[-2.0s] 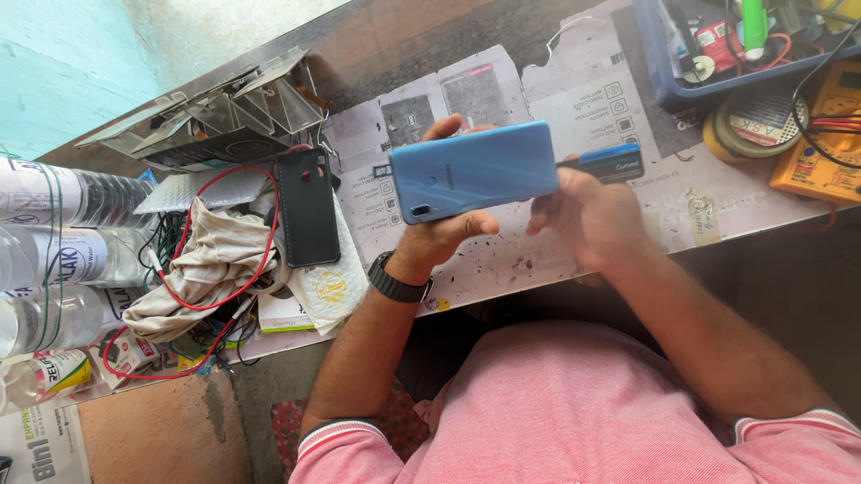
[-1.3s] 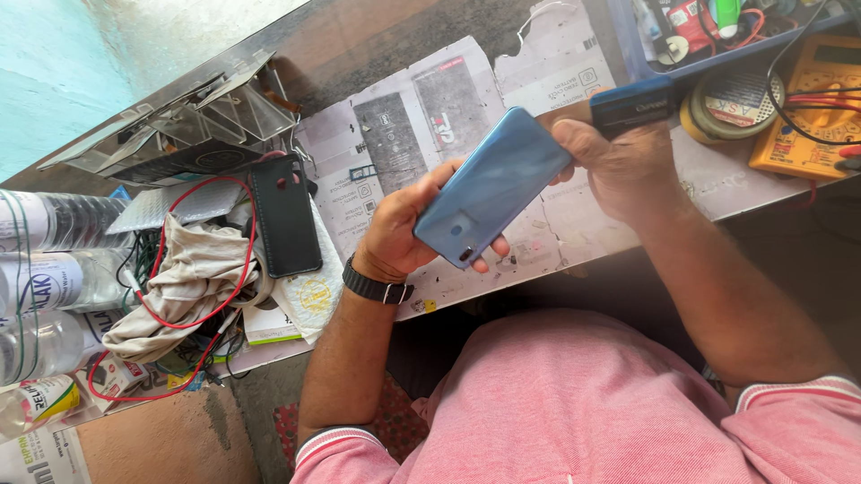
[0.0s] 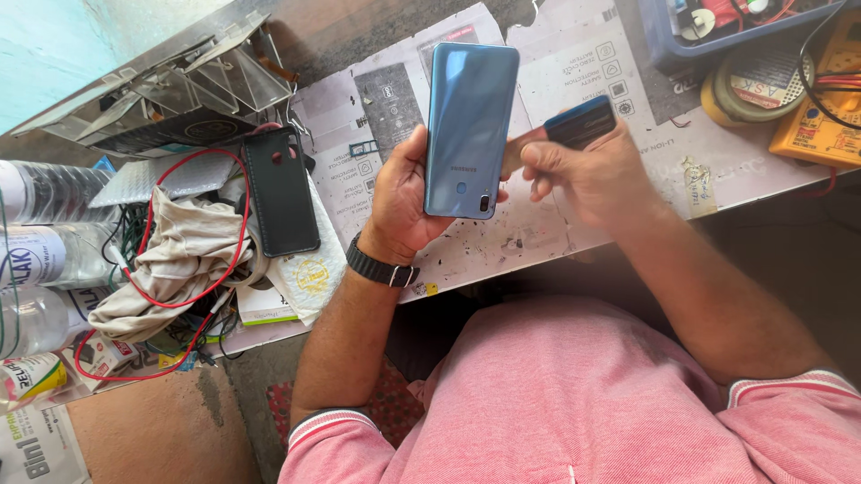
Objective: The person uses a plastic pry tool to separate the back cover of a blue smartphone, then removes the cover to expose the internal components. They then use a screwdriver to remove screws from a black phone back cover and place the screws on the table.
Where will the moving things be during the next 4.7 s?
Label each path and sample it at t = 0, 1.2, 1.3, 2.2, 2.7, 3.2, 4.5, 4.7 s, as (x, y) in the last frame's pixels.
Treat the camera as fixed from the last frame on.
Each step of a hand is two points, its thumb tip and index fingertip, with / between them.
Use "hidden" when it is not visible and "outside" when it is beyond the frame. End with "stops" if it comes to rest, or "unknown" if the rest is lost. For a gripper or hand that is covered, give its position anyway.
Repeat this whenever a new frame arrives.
blue smartphone: (470, 130) (471, 144) (474, 148) (487, 124) (401, 148) (416, 143) (452, 175) (454, 175)
flat pry tool with blue and black handle: (558, 133) (597, 116) (605, 109) (566, 119) (561, 145) (554, 156) (538, 140) (538, 143)
left hand: (417, 124)/(483, 121) (427, 158)/(484, 119) (436, 159)/(489, 126) (379, 156)/(462, 134) (323, 125)/(413, 83) (342, 117)/(432, 94) (435, 148)/(479, 127) (434, 147)/(487, 130)
right hand: (534, 147)/(533, 133) (587, 131)/(589, 120) (591, 126)/(602, 115) (555, 122)/(545, 109) (552, 165)/(546, 149) (539, 175)/(543, 159) (520, 147)/(530, 140) (522, 146)/(530, 142)

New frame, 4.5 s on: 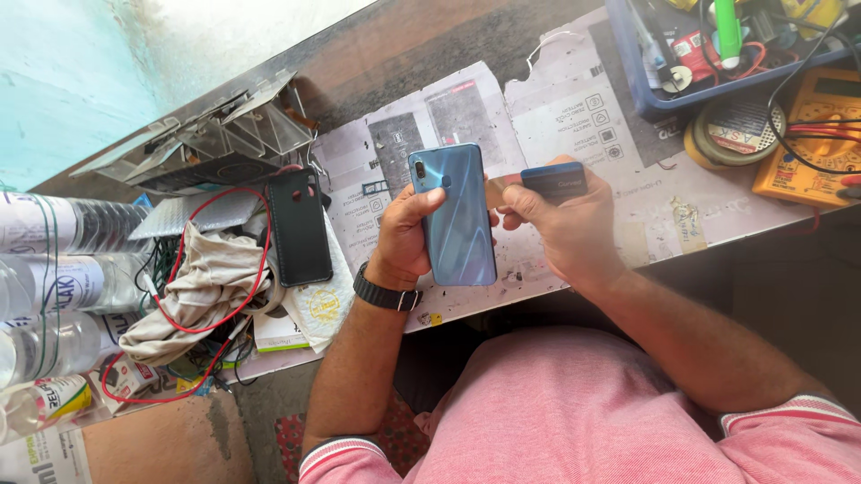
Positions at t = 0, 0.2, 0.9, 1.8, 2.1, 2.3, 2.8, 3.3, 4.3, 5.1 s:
blue smartphone: (453, 215) (454, 215) (454, 219) (456, 222) (454, 222) (453, 224) (459, 214) (459, 209) (431, 190) (465, 183)
flat pry tool with blue and black handle: (530, 184) (532, 187) (524, 188) (534, 192) (532, 193) (530, 198) (535, 174) (536, 178) (582, 186) (582, 186)
left hand: (438, 192)/(478, 173) (436, 191)/(484, 175) (400, 165)/(480, 159) (395, 168)/(492, 174) (392, 170)/(487, 172) (391, 170)/(483, 178) (401, 164)/(478, 151) (412, 165)/(473, 150) (369, 180)/(434, 132) (467, 213)/(472, 141)
right hand: (514, 190)/(523, 185) (516, 190)/(523, 186) (517, 194)/(516, 189) (517, 197)/(522, 193) (513, 201)/(521, 202) (506, 216)/(511, 200) (518, 192)/(523, 177) (526, 189)/(533, 177) (497, 258)/(525, 172) (476, 270)/(485, 176)

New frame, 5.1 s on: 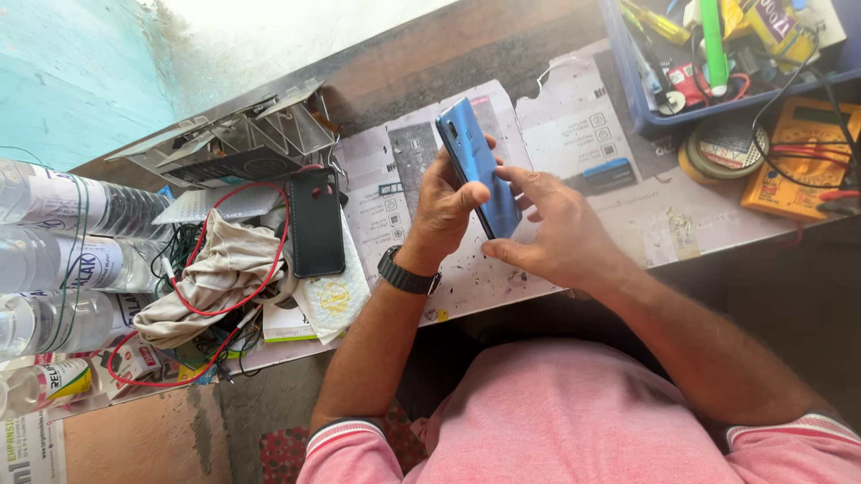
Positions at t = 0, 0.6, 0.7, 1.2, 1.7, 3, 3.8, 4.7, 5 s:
blue smartphone: (479, 171) (486, 172) (487, 172) (490, 187) (491, 196) (483, 235) (470, 252) (461, 261) (463, 262)
flat pry tool with blue and black handle: (584, 181) (584, 181) (584, 181) (584, 181) (584, 181) (584, 181) (587, 123) (550, 172) (544, 178)
left hand: (482, 194)/(486, 137) (484, 188)/(486, 139) (486, 187)/(490, 140) (495, 202)/(467, 107) (481, 190)/(471, 121) (493, 232)/(514, 167) (490, 239)/(527, 204) (478, 250)/(517, 220) (477, 249)/(515, 221)
right hand: (485, 252)/(497, 166) (501, 240)/(503, 155) (504, 239)/(503, 154) (503, 234)/(498, 154) (517, 236)/(499, 164) (589, 179)/(572, 136) (570, 141)/(569, 130) (525, 206)/(526, 189) (515, 212)/(518, 195)

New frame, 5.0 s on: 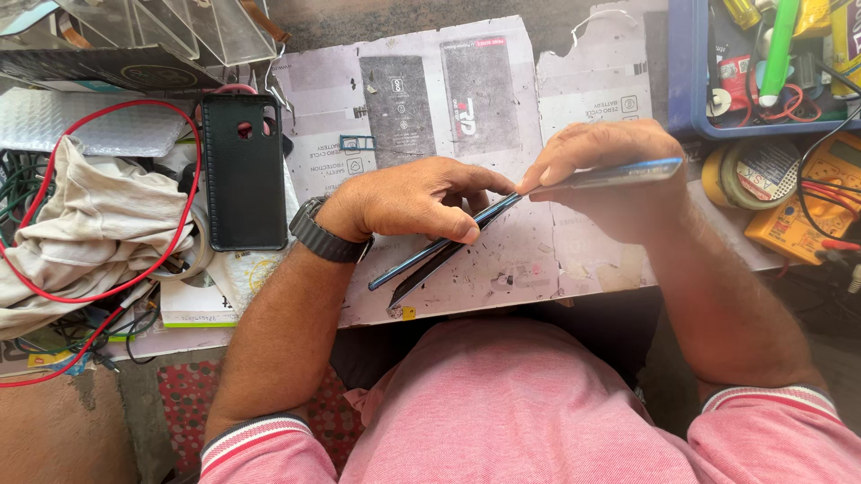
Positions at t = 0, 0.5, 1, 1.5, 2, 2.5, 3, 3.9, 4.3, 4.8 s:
flat pry tool with blue and black handle: (603, 176) (578, 221) (587, 216) (597, 200) (602, 189) (606, 172) (607, 172) (610, 149) (606, 149) (599, 139)
left hand: (472, 236)/(514, 195) (473, 243)/(509, 200) (476, 241)/(511, 196) (474, 242)/(513, 193) (463, 236)/(507, 181) (457, 221)/(502, 174) (455, 223)/(502, 169) (450, 210)/(500, 171) (449, 207)/(497, 170) (452, 213)/(501, 171)
right hand: (535, 202)/(548, 183) (526, 225)/(522, 206) (531, 221)/(531, 206) (529, 207)/(539, 196) (528, 193)/(540, 183) (525, 177)/(539, 165) (523, 176)/(537, 164) (522, 144)/(530, 131) (520, 146)/(531, 133) (512, 161)/(520, 141)

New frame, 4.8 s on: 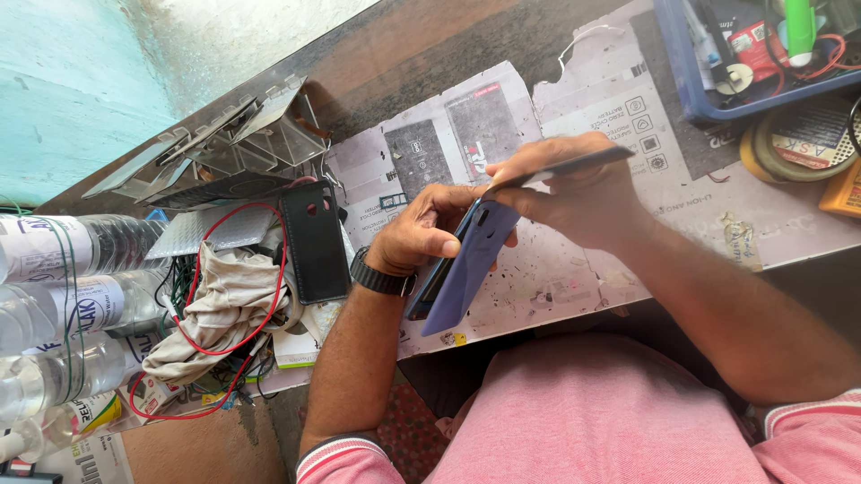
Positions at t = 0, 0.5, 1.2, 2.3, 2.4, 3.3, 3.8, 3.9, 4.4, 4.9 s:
blue smartphone: (465, 265) (463, 262) (465, 260) (459, 258) (458, 257) (482, 219) (486, 226) (482, 221) (476, 218) (484, 226)
left hand: (453, 251)/(507, 206) (447, 247)/(500, 205) (444, 247)/(503, 204) (434, 239)/(500, 201) (430, 239)/(501, 201) (464, 221)/(462, 133) (467, 223)/(466, 137) (462, 228)/(462, 135) (450, 257)/(470, 153) (461, 261)/(481, 159)
right hand: (501, 198)/(500, 181) (492, 198)/(497, 184) (490, 196)/(498, 187) (500, 191)/(504, 181) (502, 189)/(503, 176) (466, 254)/(476, 144) (473, 249)/(468, 132) (470, 250)/(489, 128) (463, 265)/(492, 166) (472, 271)/(477, 154)

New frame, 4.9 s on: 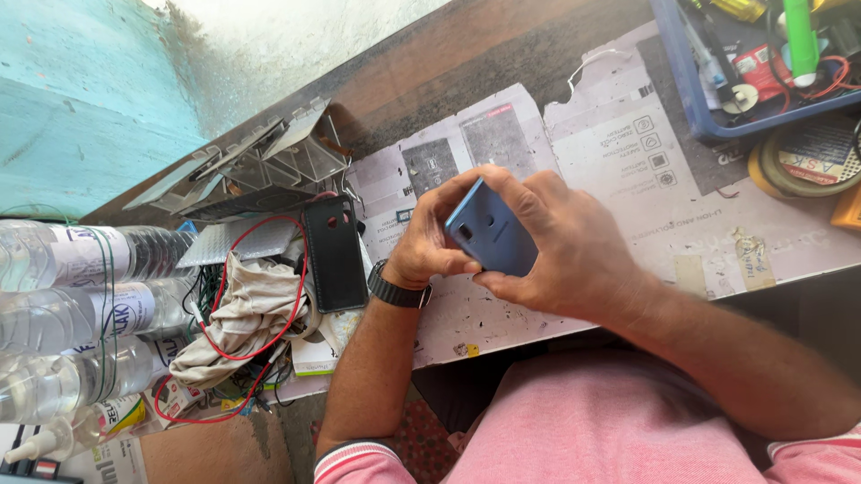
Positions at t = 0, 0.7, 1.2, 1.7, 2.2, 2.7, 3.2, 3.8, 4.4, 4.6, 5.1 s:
blue smartphone: (495, 235) (506, 257) (508, 259) (506, 260) (505, 260) (505, 260) (502, 259) stops
left hand: (473, 269)/(493, 172) (480, 254)/(499, 173) (486, 248)/(503, 170) (489, 246)/(505, 172) (487, 246)/(503, 173) (493, 241)/(504, 171) (492, 237)/(506, 178) stops
right hand: (483, 278)/(488, 166) (487, 275)/(482, 176) (500, 261)/(487, 176) (505, 260)/(487, 177) (510, 260)/(485, 177) (515, 249)/(489, 173) (524, 246)/(491, 175) (525, 243)/(489, 171) (520, 237)/(485, 170) stops

